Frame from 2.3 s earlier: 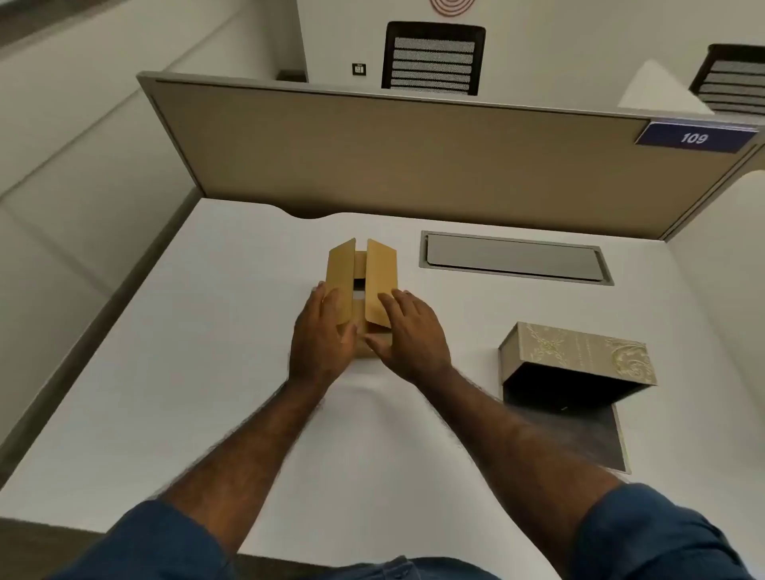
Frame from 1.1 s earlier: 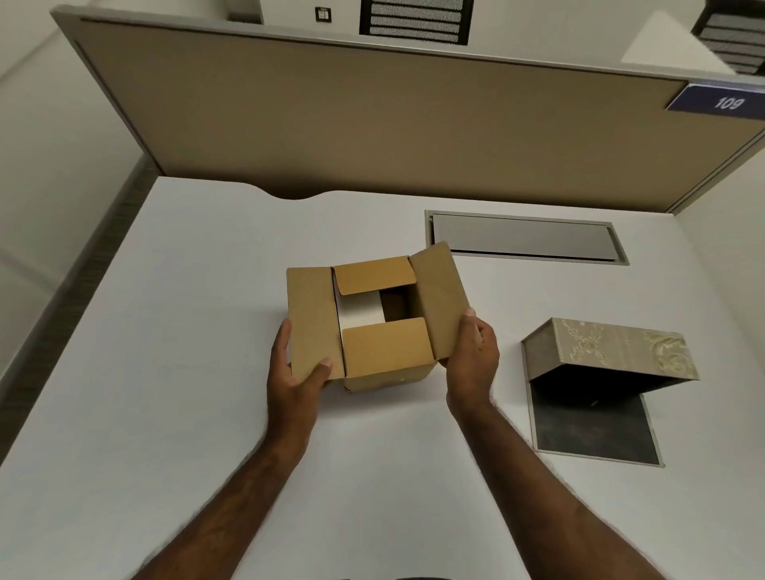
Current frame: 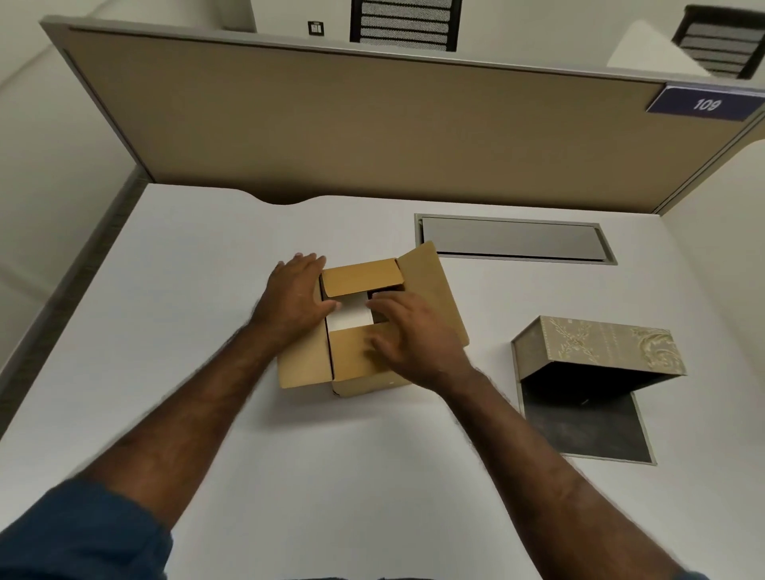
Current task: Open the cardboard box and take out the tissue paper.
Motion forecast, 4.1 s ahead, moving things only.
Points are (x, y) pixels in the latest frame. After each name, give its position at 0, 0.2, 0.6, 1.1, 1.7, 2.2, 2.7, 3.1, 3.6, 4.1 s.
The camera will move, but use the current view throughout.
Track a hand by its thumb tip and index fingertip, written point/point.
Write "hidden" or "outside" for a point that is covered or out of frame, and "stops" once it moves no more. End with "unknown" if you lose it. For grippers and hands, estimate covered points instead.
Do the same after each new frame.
brown cardboard box: (368, 325) (370, 324) (370, 333) (371, 337) (370, 341) stops
stack of white tissue paper: (349, 312) (349, 312) (349, 312) (349, 312) (349, 312) (340, 339) stops
left hand: (338, 302)/(319, 259) (328, 282)/(326, 273) (313, 272)/(303, 265) (305, 281)/(311, 285) (316, 306)/(306, 283) (315, 310)/(308, 295) (313, 312)/(306, 297) stops
right hand: (369, 336)/(369, 303) (371, 356)/(377, 315) (402, 390)/(400, 384) (398, 444)/(396, 420) (369, 317)/(382, 308) (342, 331)/(368, 336) (339, 342)/(365, 339) (333, 344)/(358, 338) (332, 349)/(352, 344) (329, 342)/(356, 343)

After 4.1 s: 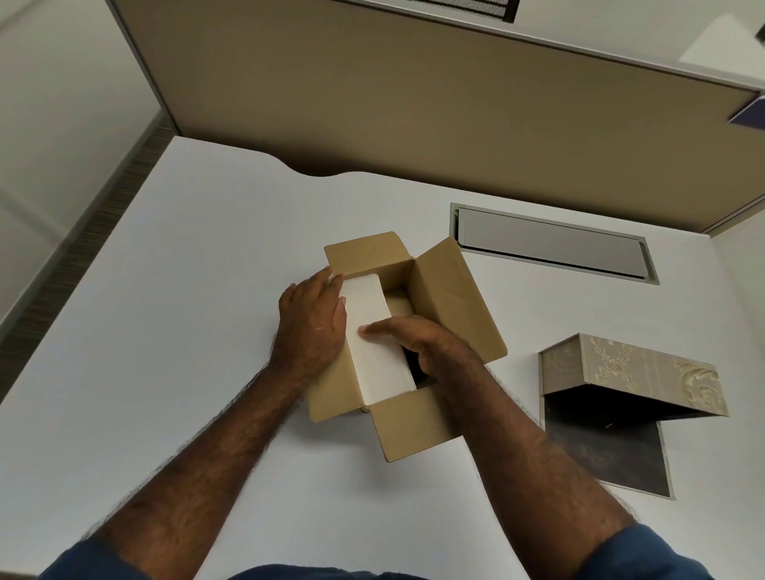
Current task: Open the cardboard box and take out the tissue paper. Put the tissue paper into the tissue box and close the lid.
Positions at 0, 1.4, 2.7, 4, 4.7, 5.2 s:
brown cardboard box: (394, 338) (367, 345) (384, 335) stops
stack of white tissue paper: (375, 340) (472, 308) outside outside outside outside
left hand: (339, 301)/(334, 281) (348, 286)/(355, 276) (667, 479)/(617, 420) (601, 427)/(586, 419) (600, 425)/(594, 419) (595, 420)/(566, 410)
right hand: (355, 332)/(380, 335) (432, 284)/(416, 286) (734, 389)/(699, 366) (696, 446)/(684, 448) (700, 445)/(678, 440) (716, 443)/(685, 434)

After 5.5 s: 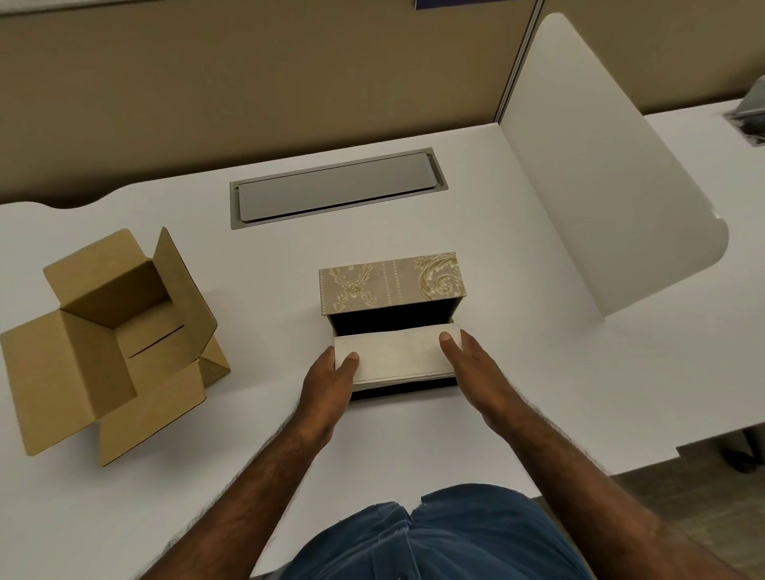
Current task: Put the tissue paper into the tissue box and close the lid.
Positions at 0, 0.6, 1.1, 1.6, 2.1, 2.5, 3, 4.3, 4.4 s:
beige patterned tissue box: (394, 307) (393, 308) (392, 308) (396, 329) (397, 330) (399, 336) (400, 339) (402, 355) (402, 356)
left hand: (351, 350)/(341, 344) (322, 317)/(330, 312) (323, 318)/(328, 321) (329, 360)/(327, 361) (361, 389)/(331, 353) (358, 391)/(334, 364) (357, 392)/(335, 371) (351, 405)/(348, 383) (350, 405)/(348, 384)
right hand: (446, 330)/(456, 323) (471, 298)/(464, 291) (464, 291)/(462, 298) (468, 331)/(473, 336) (450, 379)/(472, 335) (456, 374)/(471, 344) (454, 375)/(467, 346) (460, 376)/(470, 378) (460, 377)/(471, 377)

